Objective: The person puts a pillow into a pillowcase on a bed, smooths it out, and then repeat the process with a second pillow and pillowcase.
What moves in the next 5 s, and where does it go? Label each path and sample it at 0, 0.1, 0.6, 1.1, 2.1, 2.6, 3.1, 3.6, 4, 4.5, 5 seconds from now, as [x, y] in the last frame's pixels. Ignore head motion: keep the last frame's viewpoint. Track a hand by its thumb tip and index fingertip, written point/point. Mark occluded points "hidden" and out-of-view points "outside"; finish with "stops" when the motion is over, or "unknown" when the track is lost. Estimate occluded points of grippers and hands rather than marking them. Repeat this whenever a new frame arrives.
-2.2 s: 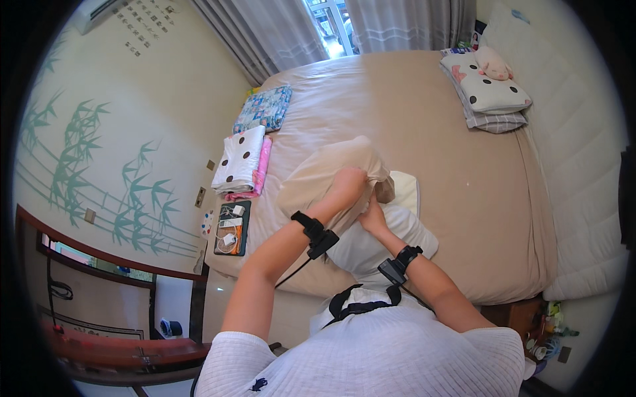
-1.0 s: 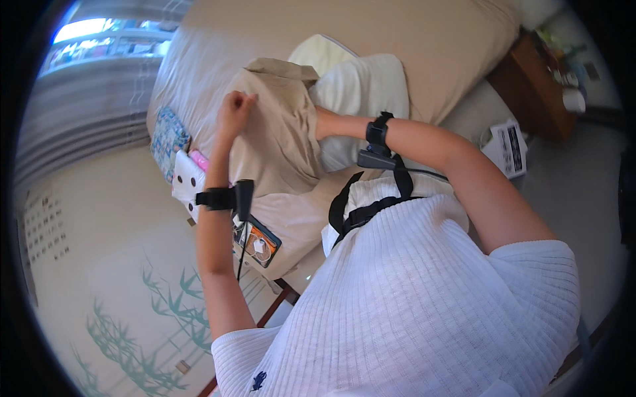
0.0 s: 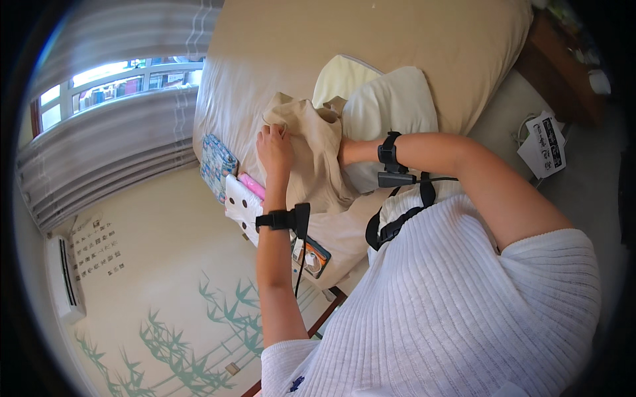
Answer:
beige pillowcase: [310, 149] [310, 151] [305, 130] [295, 160] [309, 208] [308, 207] [308, 208] [319, 204] [325, 200] [341, 202] [332, 215]
white pillow: [383, 114] [383, 114] hidden hidden hidden hidden hidden hidden [376, 174] [378, 160] [371, 179]
left hand: [288, 134]/[282, 133] [299, 130]/[292, 131] [298, 153]/[286, 148] [304, 180]/[282, 188] [340, 227]/[340, 230] [328, 209]/[325, 212] [322, 206]/[323, 209] [346, 206]/[349, 211] [354, 225]/[359, 223] [384, 204]/[386, 203] [345, 228]/[338, 236]

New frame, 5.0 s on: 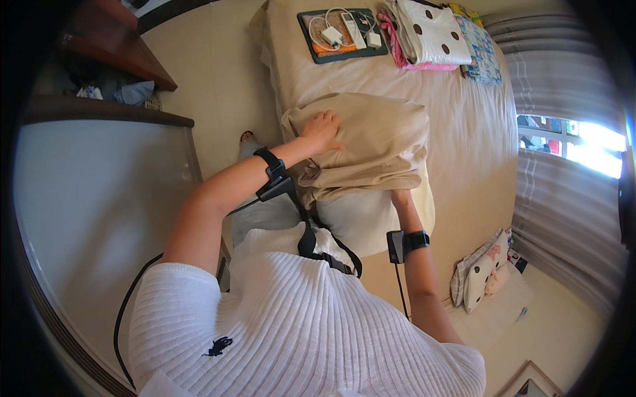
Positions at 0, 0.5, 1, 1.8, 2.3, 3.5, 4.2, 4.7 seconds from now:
beige pillowcase: [363, 142] [346, 60] [297, 59] [284, 82] [263, 56] [428, 241] [375, 350] [344, 362]
white pillow: [360, 210] [341, 160] [332, 132] [350, 119] [334, 128] [341, 200] [355, 339] [324, 336]
left hand: [340, 145]/[337, 127] [340, 123]/[334, 114] [328, 45]/[309, 35] [308, 29]/[301, 21] [330, 63]/[323, 59] [422, 238]/[428, 232] [398, 305]/[402, 315] [364, 312]/[361, 309]
right hand: [386, 172]/[389, 158] [397, 109]/[399, 106] [322, 93]/[326, 74] [287, 103]/[284, 82] [296, 106]/[288, 89] [439, 251]/[447, 238] [370, 372]/[378, 362] [306, 383]/[311, 376]

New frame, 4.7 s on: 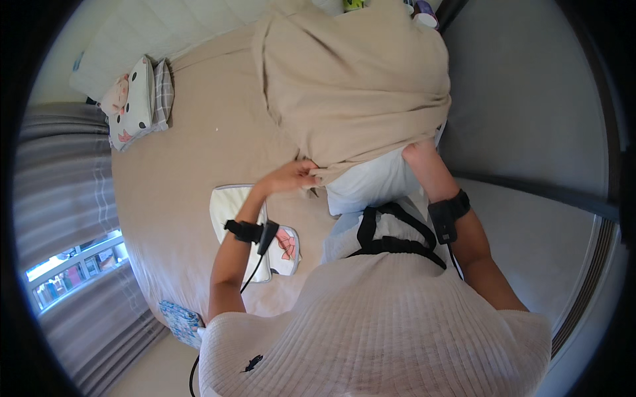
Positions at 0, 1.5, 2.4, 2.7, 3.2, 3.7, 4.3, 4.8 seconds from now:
beige pillowcase: [353, 84] [248, 72] [241, 86] [240, 95] [209, 112] [219, 194] [301, 247] [297, 241]
white pillow: [373, 174] [328, 95] [319, 99] [319, 98] [302, 96] [282, 124] [262, 153] [257, 155]
left hand: [312, 178]/[315, 173] [236, 119]/[250, 116] [236, 140]/[241, 134] [247, 152]/[252, 150] [240, 79]/[218, 77] [231, 156]/[228, 157] [285, 216]/[288, 221] [265, 206]/[267, 206]
right hand: [423, 102]/[409, 94] [282, 29]/[271, 35] [285, 63]/[276, 60] [283, 73]/[273, 70] [267, 98]/[251, 95] [271, 158]/[253, 167] [307, 199]/[298, 209] [300, 202]/[291, 208]

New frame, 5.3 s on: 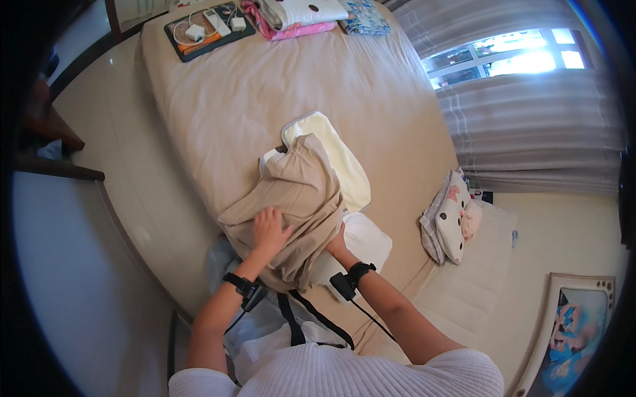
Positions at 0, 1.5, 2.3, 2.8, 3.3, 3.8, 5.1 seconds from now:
beige pillowcase: [288, 208] [287, 226] [275, 235] [268, 237] [295, 244] [281, 213] [323, 265]
white pillow: [356, 246] [360, 244] [348, 244] [348, 244] [337, 246] [333, 270] [340, 264]
left hand: [290, 225]/[279, 214] [324, 279]/[323, 277] [249, 258]/[250, 254] [202, 231]/[196, 229] [315, 238]/[314, 231] [290, 229]/[303, 209] [335, 260]/[333, 258]
right hand: [314, 235]/[318, 217] [319, 237]/[319, 221] [304, 281]/[300, 282] [343, 281]/[342, 284] [339, 226]/[353, 208] [322, 277]/[332, 261] [362, 275]/[361, 263]

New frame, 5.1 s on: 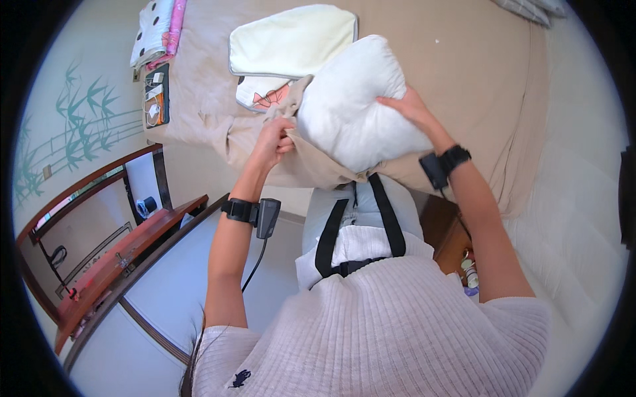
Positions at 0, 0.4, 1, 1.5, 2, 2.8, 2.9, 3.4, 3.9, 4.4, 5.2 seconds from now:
beige pillowcase: [273, 144] [238, 221] [225, 123] [172, 192] [228, 183] [279, 102] [282, 104] [269, 133] [272, 125] [271, 124] [290, 228]
white pillow: [360, 104] [227, 151] [289, 137] [259, 13] [296, 109] [335, 125] [338, 128] [333, 127] [333, 130] [337, 125] [292, 104]
left hand: [291, 124]/[284, 126] [176, 209]/[178, 185] [234, 131]/[208, 126] unknown
right hand: [380, 99]/[384, 83] [264, 193]/[213, 150] [306, 166]/[285, 162] unknown

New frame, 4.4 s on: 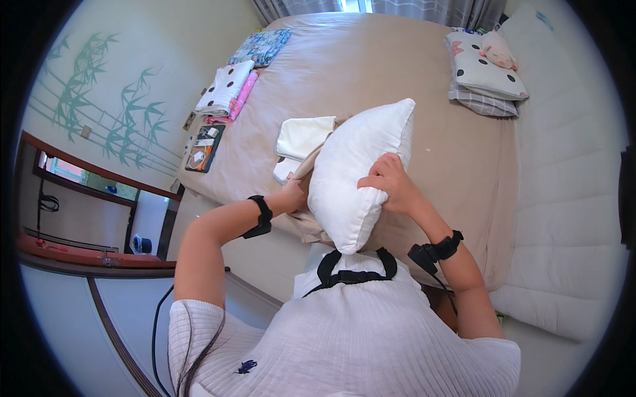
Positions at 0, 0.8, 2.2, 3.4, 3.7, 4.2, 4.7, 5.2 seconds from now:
beige pillowcase: [303, 189] [315, 225] [294, 235] [287, 235] [285, 225] [279, 213] [268, 211] [274, 144]
white pillow: [358, 171] [334, 149] [316, 161] [315, 197] [319, 192] [318, 192] [312, 198] [310, 206]
left hand: [303, 201]/[309, 190] [299, 192]/[297, 188] [317, 219]/[313, 208] [299, 205]/[303, 186] [299, 160]/[295, 157] [300, 152]/[291, 153] [282, 147]/[283, 134] [313, 157]/[315, 141]
right hand: [375, 194]/[362, 185] [344, 173]/[328, 144] [312, 223]/[295, 209] [321, 200]/[314, 154] [328, 199]/[316, 163] [315, 180]/[308, 157] [308, 195]/[308, 171] [293, 155]/[292, 146]

